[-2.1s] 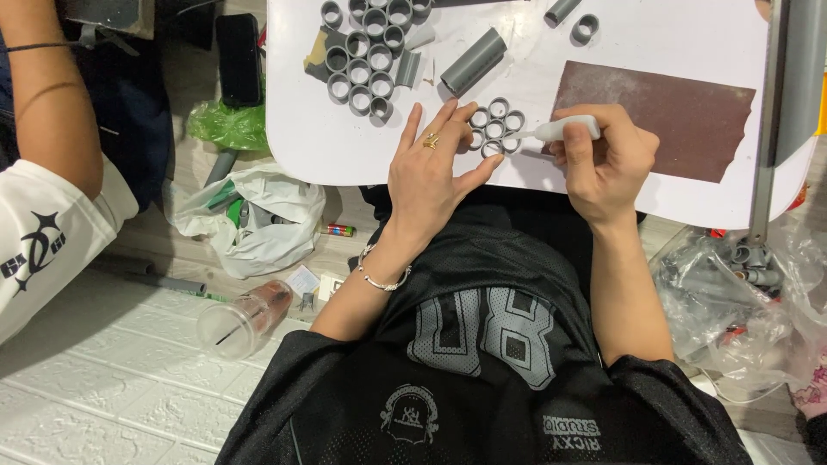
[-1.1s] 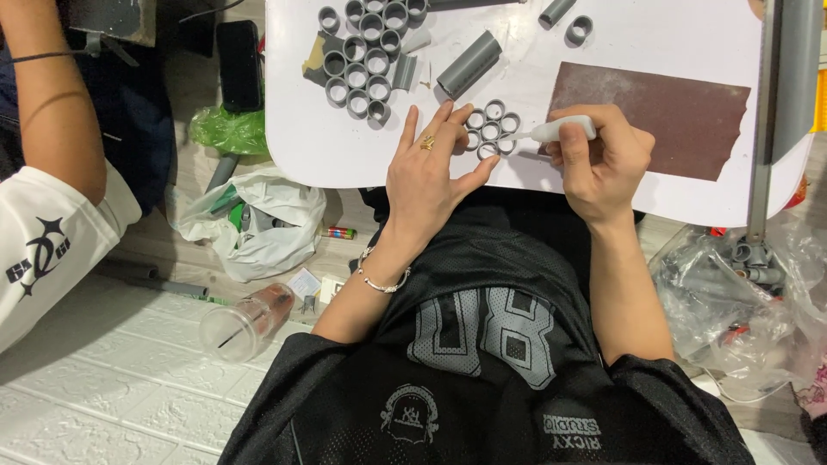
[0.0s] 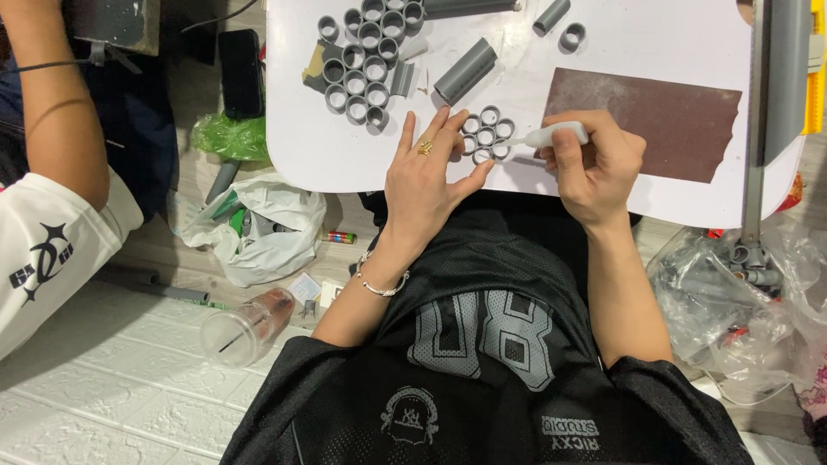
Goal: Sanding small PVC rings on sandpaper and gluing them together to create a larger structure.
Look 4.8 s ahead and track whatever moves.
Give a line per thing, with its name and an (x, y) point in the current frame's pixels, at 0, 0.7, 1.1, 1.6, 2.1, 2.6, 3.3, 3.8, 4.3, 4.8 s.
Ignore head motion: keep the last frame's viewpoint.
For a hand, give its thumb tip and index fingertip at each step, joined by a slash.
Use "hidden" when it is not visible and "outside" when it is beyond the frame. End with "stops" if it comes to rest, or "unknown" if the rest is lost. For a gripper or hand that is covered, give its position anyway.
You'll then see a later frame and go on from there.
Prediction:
white glue bottle: (550, 136) (547, 137) (569, 129) (552, 104) (560, 92) stops
small gray PVC ring: (468, 145) (468, 145) (468, 145) (467, 148) (540, 178) (605, 121) (621, 97) (640, 74) (632, 80) (645, 77)
brown sandpaper sheet: (641, 124) (641, 124) (641, 124) (641, 124) (641, 124) (641, 124) (665, 89) (683, 78) (677, 88) (685, 87)
left hand: (494, 158)/(460, 151) (494, 159)/(461, 150) (496, 163)/(467, 142) (470, 158)/(471, 149) (545, 189)/(545, 160) (584, 187)/(588, 141) (596, 177)/(596, 112) (609, 162)/(608, 95) (604, 165)/(603, 101) (610, 163)/(610, 97)
right hand: (557, 123)/(545, 122) (551, 126)/(541, 122) (576, 120)/(571, 111) (551, 116)/(559, 106) (544, 187)/(538, 173) (597, 123)/(610, 107) (610, 106)/(620, 93) (617, 77)/(641, 65) (611, 82)/(640, 71) (621, 79)/(653, 68)

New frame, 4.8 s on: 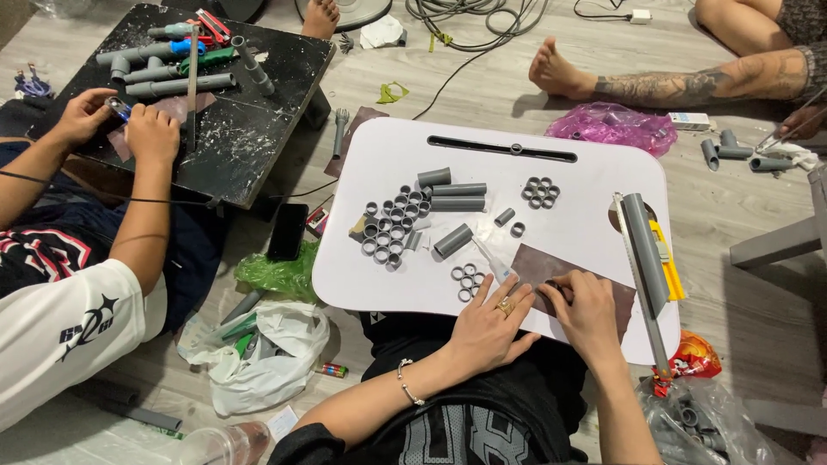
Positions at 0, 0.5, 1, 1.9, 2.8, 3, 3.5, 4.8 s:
small gray PVC ring: (553, 287) (559, 283) (557, 281) (560, 291) (541, 306) (556, 317) stops
brown sandpaper sheet: (572, 291) (578, 289) (575, 290) (572, 292) (562, 311) stops
left hand: (541, 332)/(533, 292) (543, 332)/(535, 293) (540, 337)/(539, 293) (539, 340)/(541, 299) (544, 356)/(533, 320) (544, 354)/(533, 321) (542, 353)/(532, 321) (547, 366)/(532, 321)
right hand: (539, 286)/(556, 282) (545, 284)/(561, 280) (542, 285)/(558, 284) (551, 296)/(556, 287) (530, 306)/(542, 301) (543, 314)/(554, 309) stops

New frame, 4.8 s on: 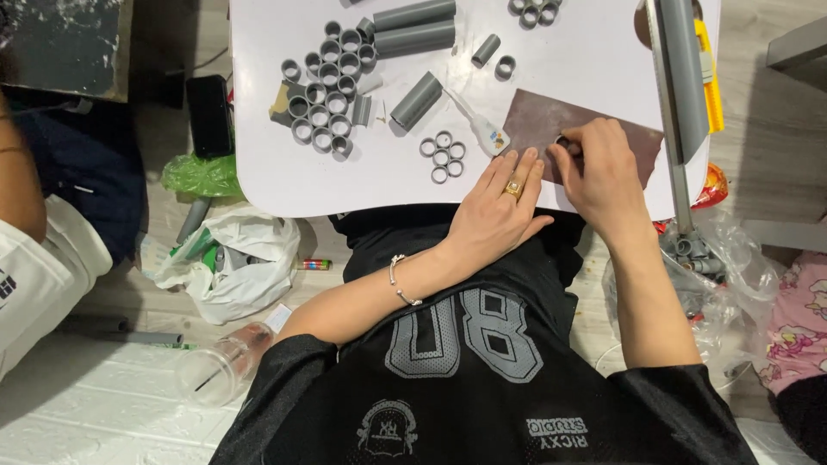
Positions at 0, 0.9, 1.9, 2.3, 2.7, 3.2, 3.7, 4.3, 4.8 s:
right hand: (549, 147)/(564, 139) (548, 149)/(565, 142) (541, 146)/(554, 139) (539, 142)/(553, 134) (544, 136)/(560, 128) (541, 136)/(558, 127) (549, 142)/(563, 119) (558, 148)/(560, 125) (558, 144)/(564, 130)

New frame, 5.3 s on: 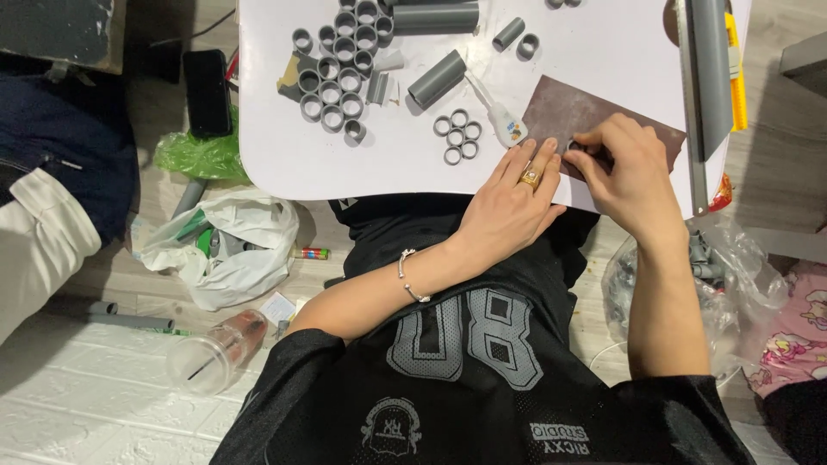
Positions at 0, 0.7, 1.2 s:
small gray PVC ring: (576, 147) (608, 119) (606, 103)
brown sandpaper sheet: (602, 136) (622, 132) (638, 133)
left hand: (563, 204)/(551, 155) (572, 207)/(569, 151) (578, 201)/(574, 148)
right hand: (569, 154)/(583, 143) (592, 136)/(605, 127) (593, 111)/(607, 103)

